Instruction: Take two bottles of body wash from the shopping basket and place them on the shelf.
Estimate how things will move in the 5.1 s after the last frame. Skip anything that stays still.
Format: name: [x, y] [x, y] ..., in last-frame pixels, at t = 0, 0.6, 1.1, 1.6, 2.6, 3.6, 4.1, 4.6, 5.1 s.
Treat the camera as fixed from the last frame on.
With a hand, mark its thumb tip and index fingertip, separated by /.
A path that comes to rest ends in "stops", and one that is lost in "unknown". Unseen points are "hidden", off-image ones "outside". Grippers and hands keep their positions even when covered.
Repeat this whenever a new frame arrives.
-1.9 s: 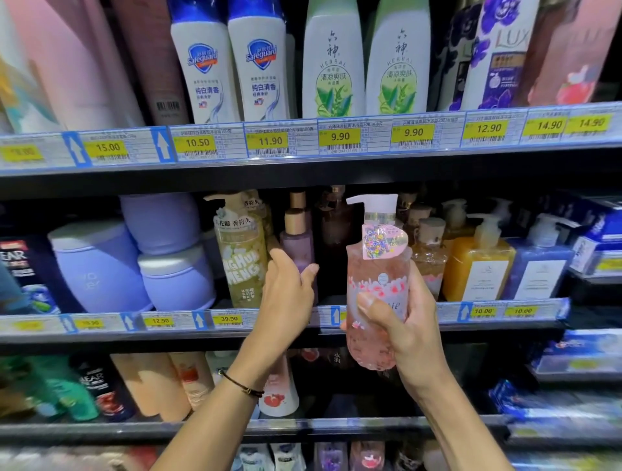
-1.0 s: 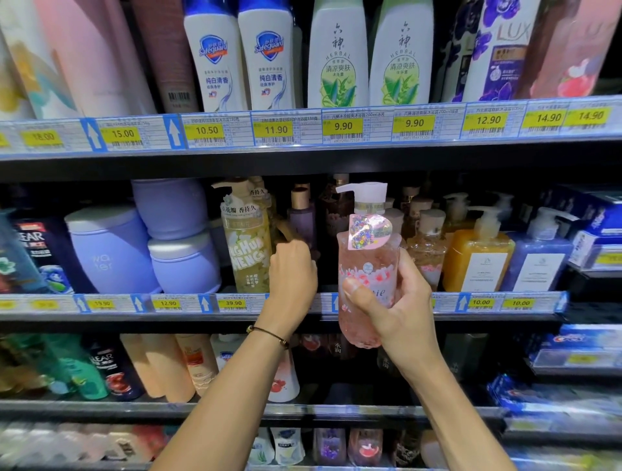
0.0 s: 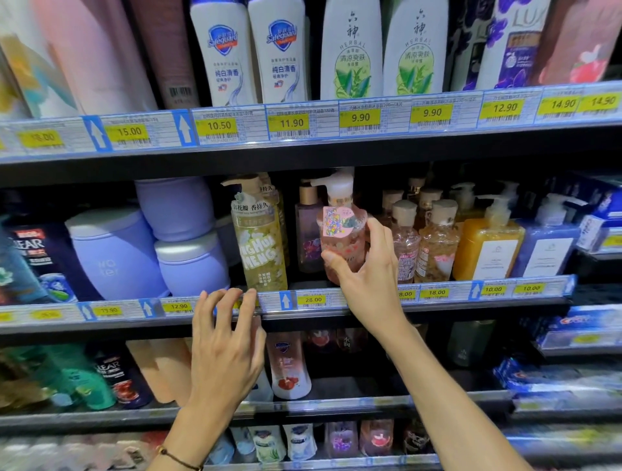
pink cherry-blossom pump bottle with shiny tag: [342, 235] [341, 238] [345, 231] [344, 223] hidden hidden hidden hidden hidden
left hand: [249, 324]/[242, 295] [250, 324]/[243, 295] [249, 324]/[242, 297] [249, 322]/[242, 295] outside outside outside outside outside
right hand: [326, 251]/[356, 220] [333, 251]/[367, 228] [340, 254]/[352, 246] [345, 253]/[345, 254] outside outside outside outside outside

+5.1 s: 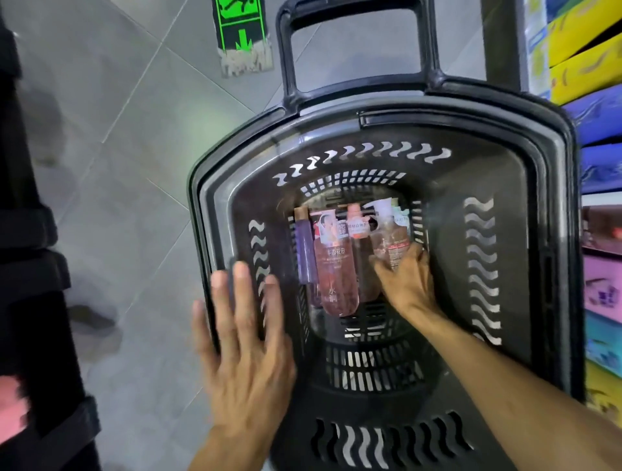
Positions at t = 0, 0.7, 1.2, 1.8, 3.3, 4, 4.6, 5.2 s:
purple LUX bottle with gold cap: [305, 249] [304, 236] [307, 234] [329, 276] hidden hidden hidden hidden
pink cherry-blossom pump bottle: [391, 243] [402, 269] [403, 269] [409, 272] hidden hidden hidden hidden
left hand: [266, 334]/[261, 287] [308, 243]/[295, 226] [311, 249]/[306, 242] [330, 275]/[330, 269] unknown
right hand: [373, 256]/[406, 248] [386, 272]/[403, 267] [389, 269]/[405, 264] [393, 272]/[412, 258] unknown

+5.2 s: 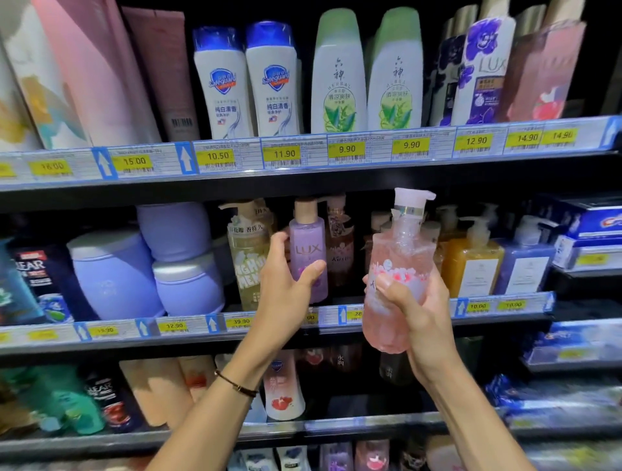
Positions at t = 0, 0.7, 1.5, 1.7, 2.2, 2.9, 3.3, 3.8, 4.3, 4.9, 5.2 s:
purple LUX bottle with gold cap: [308, 253] [313, 261] [299, 265] [299, 265] [299, 265] [299, 265] [299, 265] [299, 265] hidden hidden hidden
pink cherry-blossom pump bottle: [398, 280] [394, 281] [359, 257] [349, 251] [341, 259] [345, 258] [343, 263] [343, 263] hidden hidden hidden
left hand: [320, 263]/[303, 244] [312, 281]/[298, 230] [259, 309]/[261, 275] [243, 326]/[235, 304] [239, 328]/[229, 308] [237, 331]/[230, 308] [239, 332]/[231, 307] [121, 459]/[107, 422] outside outside outside
right hand: [380, 286]/[391, 250] [380, 287]/[385, 255] [331, 277]/[364, 232] [323, 274]/[359, 226] [322, 276]/[357, 244] [329, 284]/[368, 246] [335, 287]/[365, 253] [199, 419]/[194, 380] outside outside outside

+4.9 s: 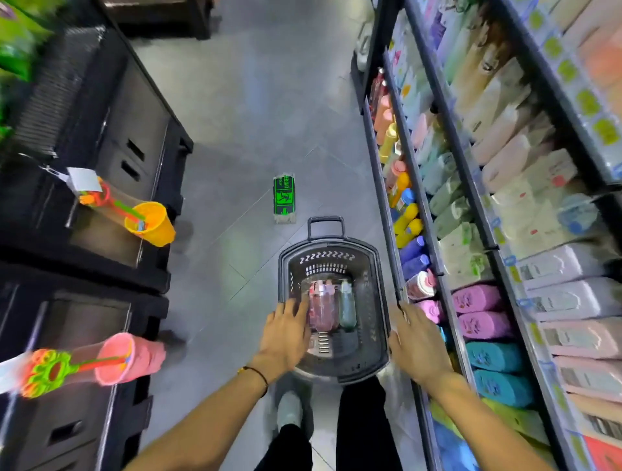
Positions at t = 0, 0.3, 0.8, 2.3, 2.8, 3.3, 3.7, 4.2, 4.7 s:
tall pink bottle with pink pump: [320, 307] [320, 307] [323, 301] hidden hidden [271, 302] [284, 286] [296, 232] [349, 168]
pink LUX pump bottle with red tag: hidden hidden [313, 292] [313, 292] [310, 297] [307, 301] [329, 285] [368, 225] [462, 189]
left hand: [308, 323]/[306, 296] [323, 307]/[316, 289] [333, 309]/[316, 291] unknown
right hand: [396, 331]/[395, 313] [379, 303]/[379, 283] [370, 301]/[371, 281] unknown

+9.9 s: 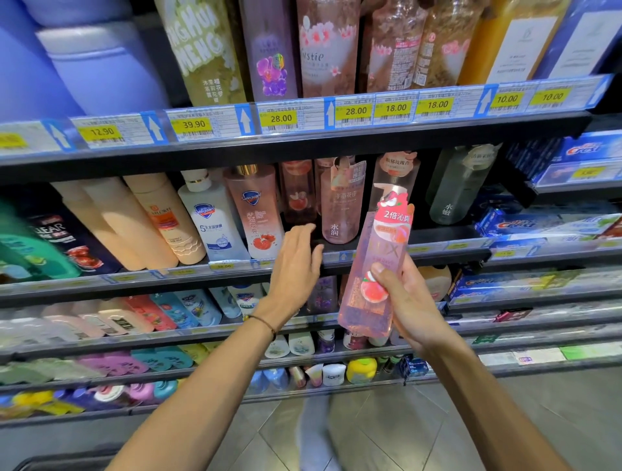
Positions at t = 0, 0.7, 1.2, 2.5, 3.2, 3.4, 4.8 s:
pink LUX pump bottle with red tag: [377, 267] [315, 207] [304, 213] [303, 206] [300, 208] [300, 208] hidden
left hand: [319, 247]/[314, 231] [252, 284]/[251, 259] [253, 286]/[251, 259] [258, 288]/[253, 259] [237, 302]/[231, 263] [171, 332]/[158, 297] outside
right hand: [371, 267]/[370, 248] [307, 231]/[320, 203] [302, 233]/[316, 209] [304, 232]/[321, 213] [301, 267]/[310, 237] [254, 287]/[261, 258] outside

